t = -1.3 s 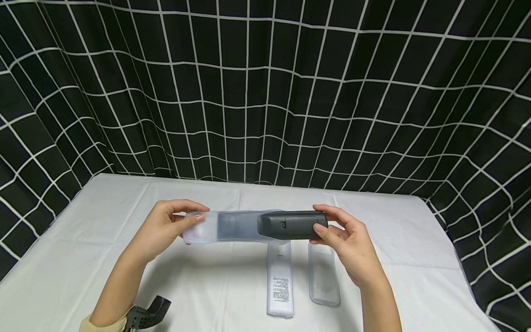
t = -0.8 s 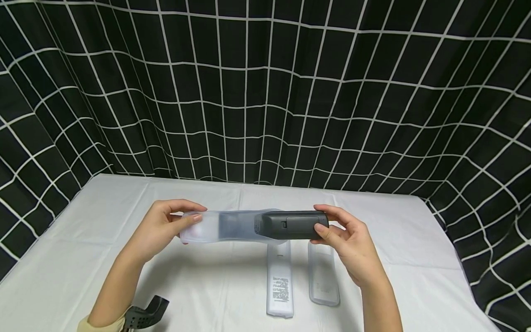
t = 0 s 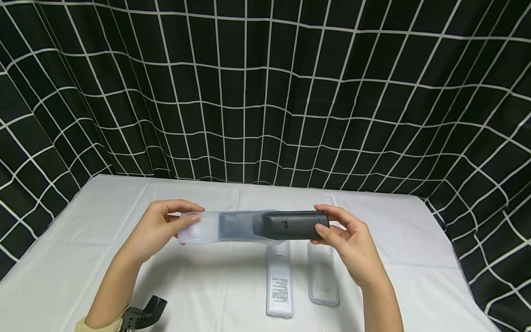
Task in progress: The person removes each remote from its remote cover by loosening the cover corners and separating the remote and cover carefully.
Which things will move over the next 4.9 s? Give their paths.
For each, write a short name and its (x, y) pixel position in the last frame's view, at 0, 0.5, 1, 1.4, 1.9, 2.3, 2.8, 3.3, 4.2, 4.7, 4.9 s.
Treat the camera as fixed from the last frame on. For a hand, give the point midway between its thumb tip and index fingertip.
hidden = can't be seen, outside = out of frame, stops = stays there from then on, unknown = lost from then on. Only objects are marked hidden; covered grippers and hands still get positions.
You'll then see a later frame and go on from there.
black remote control: (275, 225) (277, 225) (277, 225) (278, 225) (280, 225) (281, 224) (288, 227) (287, 229) (285, 228) (288, 224) (289, 225)
long translucent remote cover: (227, 227) (226, 227) (225, 227) (224, 226) (223, 226) (222, 226) (231, 232) (232, 242) (237, 257) (242, 254) (243, 254)
left hand: (219, 211) (218, 211) (216, 211) (216, 210) (215, 209) (214, 210) (222, 216) (234, 226) (250, 235) (253, 235) (254, 235)
right hand: (319, 214) (321, 213) (322, 213) (323, 214) (324, 213) (325, 213) (330, 211) (332, 205) (332, 200) stops

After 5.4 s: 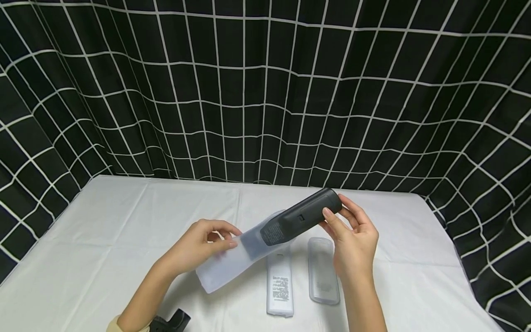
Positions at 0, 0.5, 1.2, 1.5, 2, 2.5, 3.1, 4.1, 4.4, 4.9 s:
black remote control: (291, 223) (301, 219) (304, 217) (307, 216) (307, 215) (308, 217) (301, 223) (268, 241) (261, 244) (252, 248)
long translucent remote cover: (242, 254) (236, 251) (233, 250) (231, 249) (228, 249) (219, 246) (216, 237) (195, 232) (187, 235) (169, 238)
left hand: (252, 233) (247, 232) (244, 232) (242, 230) (239, 230) (232, 226) (228, 219) (207, 217) (200, 219) (184, 223)
right hand: (335, 198) (344, 197) (348, 197) (351, 196) (351, 196) (354, 195) (343, 196) (304, 203) (295, 204) (283, 206)

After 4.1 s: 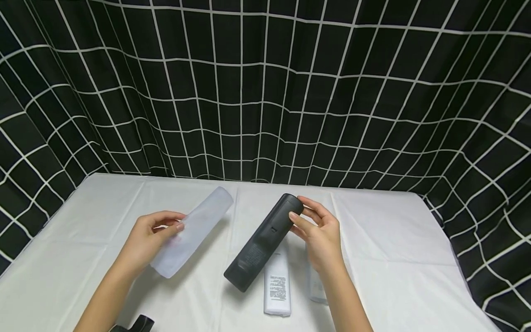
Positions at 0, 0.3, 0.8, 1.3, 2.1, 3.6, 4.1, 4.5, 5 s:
black remote control: (265, 241) (259, 243) (250, 248) (242, 252) (234, 263) (233, 267) stops
long translucent remote cover: (192, 231) (184, 234) (166, 238) (143, 240) (112, 249) (100, 258) stops
left hand: (204, 217) (197, 218) (181, 222) (158, 226) (132, 234) (114, 244) (114, 249) (113, 246) (124, 235)
right hand: (302, 203) (293, 203) (281, 205) (269, 207) (258, 216) (254, 221) (253, 222) (255, 220) (268, 217)

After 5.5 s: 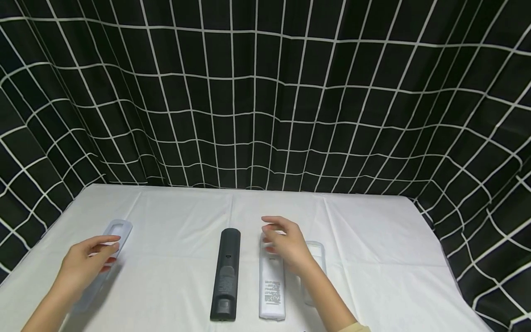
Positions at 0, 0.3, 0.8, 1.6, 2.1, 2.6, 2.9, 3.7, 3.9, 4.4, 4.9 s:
left hand: (142, 233) (160, 229) (186, 222) (226, 219) (246, 218) (260, 220) (264, 220) (272, 224) (272, 224) (273, 223) (275, 220)
right hand: (275, 219) (282, 218) (290, 216) (294, 216) (294, 215) (293, 216) (294, 218) (291, 225) stops

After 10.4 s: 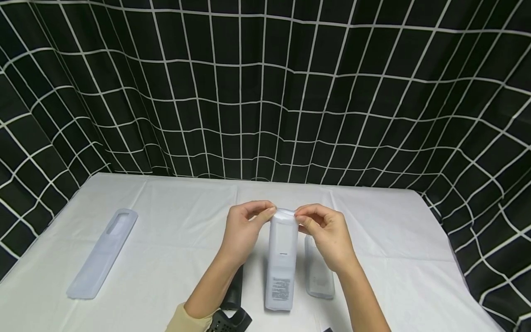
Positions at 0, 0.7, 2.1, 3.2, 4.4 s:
white remote in translucent cover: (282, 259) (284, 259) (277, 243) stops

